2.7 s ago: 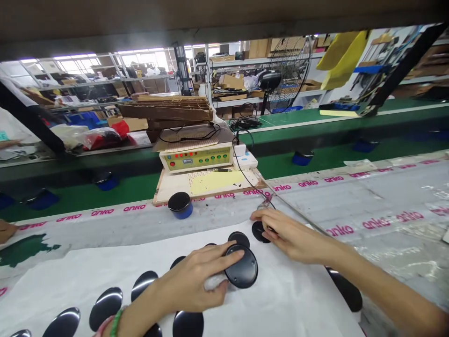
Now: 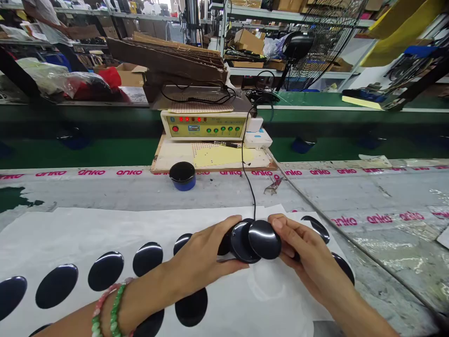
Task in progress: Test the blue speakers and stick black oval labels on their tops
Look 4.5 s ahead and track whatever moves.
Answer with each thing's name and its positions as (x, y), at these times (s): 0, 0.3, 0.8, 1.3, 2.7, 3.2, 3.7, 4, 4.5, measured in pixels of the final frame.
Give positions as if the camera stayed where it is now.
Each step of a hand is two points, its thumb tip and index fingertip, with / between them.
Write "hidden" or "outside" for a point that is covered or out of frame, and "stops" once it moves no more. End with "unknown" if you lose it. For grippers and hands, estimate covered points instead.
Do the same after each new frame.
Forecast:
blue speaker with black top: (242, 242) (242, 240) (241, 239) (243, 239) (112, 122) stops
blue speaker with black top: (303, 144) (303, 144) (303, 144) (303, 144) (303, 144) (299, 144) (248, 222) (247, 225) (241, 227)
black oval label: (265, 240) (250, 240) (247, 241) (247, 240) hidden hidden hidden hidden hidden
black test cable: (247, 178) (243, 179) (243, 178) (245, 177) (269, 192) (277, 188) (294, 181) (317, 171) (331, 166)
left hand: (243, 264)/(242, 217) (243, 264)/(244, 218) (243, 263)/(244, 217) (241, 264)/(241, 210) (259, 119)/(260, 107) (330, 129)/(320, 126) (284, 211)/(277, 202) (285, 264)/(269, 196) (291, 277)/(249, 189)
right hand: (273, 220)/(275, 237) (262, 223)/(267, 243) (259, 225)/(264, 240) (259, 229)/(264, 241) (325, 246)/(324, 244) unknown

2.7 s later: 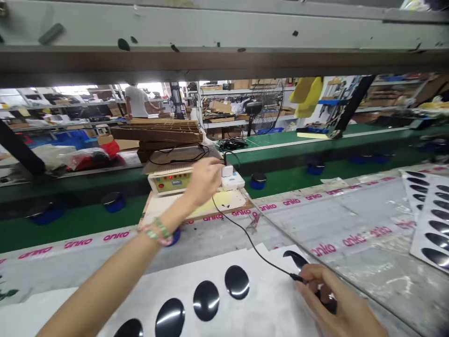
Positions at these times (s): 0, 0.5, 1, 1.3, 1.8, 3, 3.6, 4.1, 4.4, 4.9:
blue speaker with black top: (170, 237) (170, 237) (170, 237) (170, 237) (170, 237) (170, 237) (170, 237) (171, 236) (214, 283) (215, 289)
blue speaker with black top: (258, 181) (269, 179) (226, 272) (218, 277) (214, 279) (225, 288) (206, 232) stops
black oval label: (237, 282) (237, 282) (237, 282) (237, 282) (237, 282) (237, 282) (237, 282) (237, 282) (237, 282) (235, 300)
black test cable: (246, 232) (243, 230) (238, 225) (234, 221) (247, 214) (217, 216) (253, 212) (248, 217) (232, 219) (232, 214)
left hand: (221, 173)/(220, 165) (274, 172)/(270, 169) (218, 255)/(230, 246) (209, 298)/(220, 242) (220, 310)/(207, 239) outside/(219, 278) (217, 245)/(211, 218) (174, 251)/(178, 231) (209, 312)/(222, 274) (188, 308)/(211, 276)

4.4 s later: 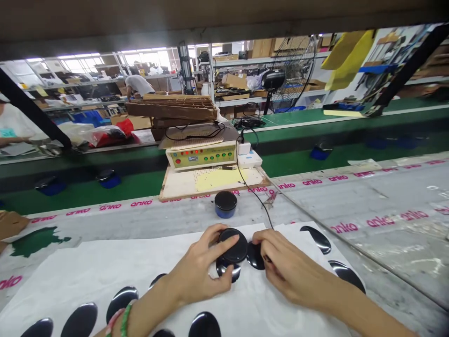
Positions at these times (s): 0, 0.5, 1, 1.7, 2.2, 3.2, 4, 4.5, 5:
blue speaker with black top: (232, 246) (233, 251) (237, 254) (236, 255) (231, 248) (232, 250) (235, 259) stops
black oval label: (256, 256) (253, 261) (255, 262) hidden hidden (266, 234) (228, 253) stops
black test cable: (253, 192) (251, 188) (248, 188) (239, 186) (245, 193) (262, 189) (237, 191) stops
left hand: (230, 267)/(243, 238) (211, 262)/(232, 239) (215, 265)/(232, 241) (236, 284)/(228, 221) (231, 273)/(225, 224) (231, 271)/(227, 227) (232, 277)/(228, 229) (233, 278)/(229, 230) (233, 280)/(226, 223)
right hand: (268, 258)/(267, 266) (268, 264)/(256, 266) (268, 264)/(255, 266) (243, 264)/(246, 263) (256, 266)/(260, 266) (280, 244)/(273, 238) (236, 237)/(248, 257) (235, 239)/(243, 256) (237, 245)/(241, 255)

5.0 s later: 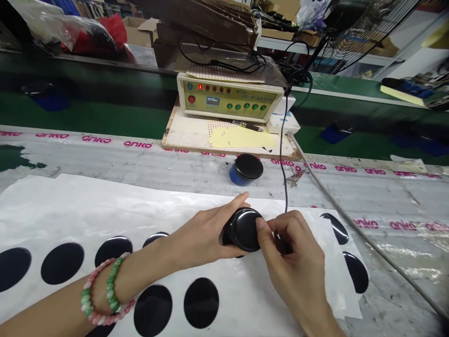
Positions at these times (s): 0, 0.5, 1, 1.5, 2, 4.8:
blue speaker with black top: (244, 230) (244, 231) (245, 231) (245, 230) (252, 230) (53, 56)
blue speaker with black top: (335, 132) (335, 132) (335, 132) (335, 132) (335, 132) (334, 220)
black test cable: (281, 159) (281, 159) (280, 159) (299, 153) (279, 161) (389, 166)
left hand: (246, 254)/(250, 194) (246, 254)/(251, 192) (246, 252)/(252, 192) (243, 245)/(257, 206) (249, 249)/(247, 198) (336, 183)/(342, 197)
right hand: (261, 222)/(265, 235) (263, 226)/(265, 238) (263, 227)/(264, 241) (309, 206)/(333, 229) (257, 228)/(252, 218) outside/(403, 278)

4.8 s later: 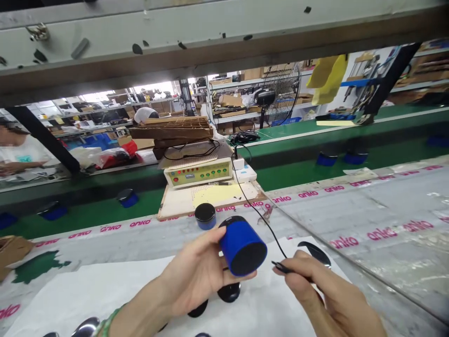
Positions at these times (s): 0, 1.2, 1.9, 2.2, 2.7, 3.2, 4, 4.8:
blue speaker with black top: (206, 216) (206, 216) (206, 216) (206, 216) (207, 214) (214, 268) (220, 271) (201, 254)
blue speaker with black top: (242, 245) (231, 257) (236, 265) (221, 230) (234, 221) stops
black oval label: (229, 291) (229, 291) (229, 291) (229, 291) (229, 291) (229, 291) (229, 291) (244, 281)
black test cable: (253, 206) (236, 205) (242, 204) (262, 200) (282, 202) stops
left hand: (226, 223)/(244, 228) (236, 291)/(249, 268) (234, 292)/(247, 262) (231, 247)/(228, 214) (214, 225)/(208, 200) (226, 298)/(213, 246) (206, 285)/(218, 258) (209, 259)/(201, 232)
right hand: (284, 275)/(272, 271) (251, 271)/(246, 282) (255, 280)/(246, 282) (288, 259)/(280, 248) (323, 227)/(319, 202) (225, 294)/(222, 269) (227, 279)/(220, 255) (232, 306)/(223, 313)

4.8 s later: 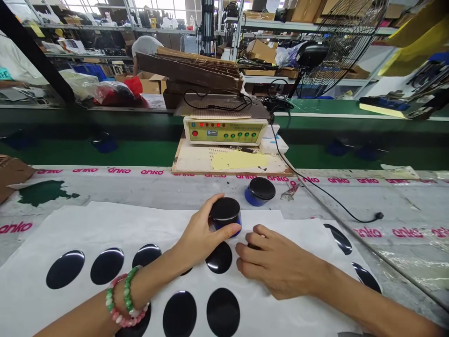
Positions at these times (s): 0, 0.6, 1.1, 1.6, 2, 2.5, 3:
blue speaker with black top: (225, 215) (244, 247) (240, 246) (241, 246) (243, 246) (247, 245) (197, 168)
black oval label: (281, 251) (303, 249) (255, 247) (249, 247) (249, 247) (250, 246) (196, 164)
left hand: (238, 223)/(225, 195) (254, 279)/(250, 219) (253, 280)/(252, 225) (254, 280)/(251, 227) (253, 277)/(250, 225) (251, 271)/(254, 222) (200, 176)/(200, 155)
right hand: (254, 266)/(244, 270) (318, 249)/(319, 247) (269, 235)/(271, 250) (261, 238)/(267, 252) (261, 238)/(267, 251) (262, 236)/(269, 250) (260, 277)/(259, 243)

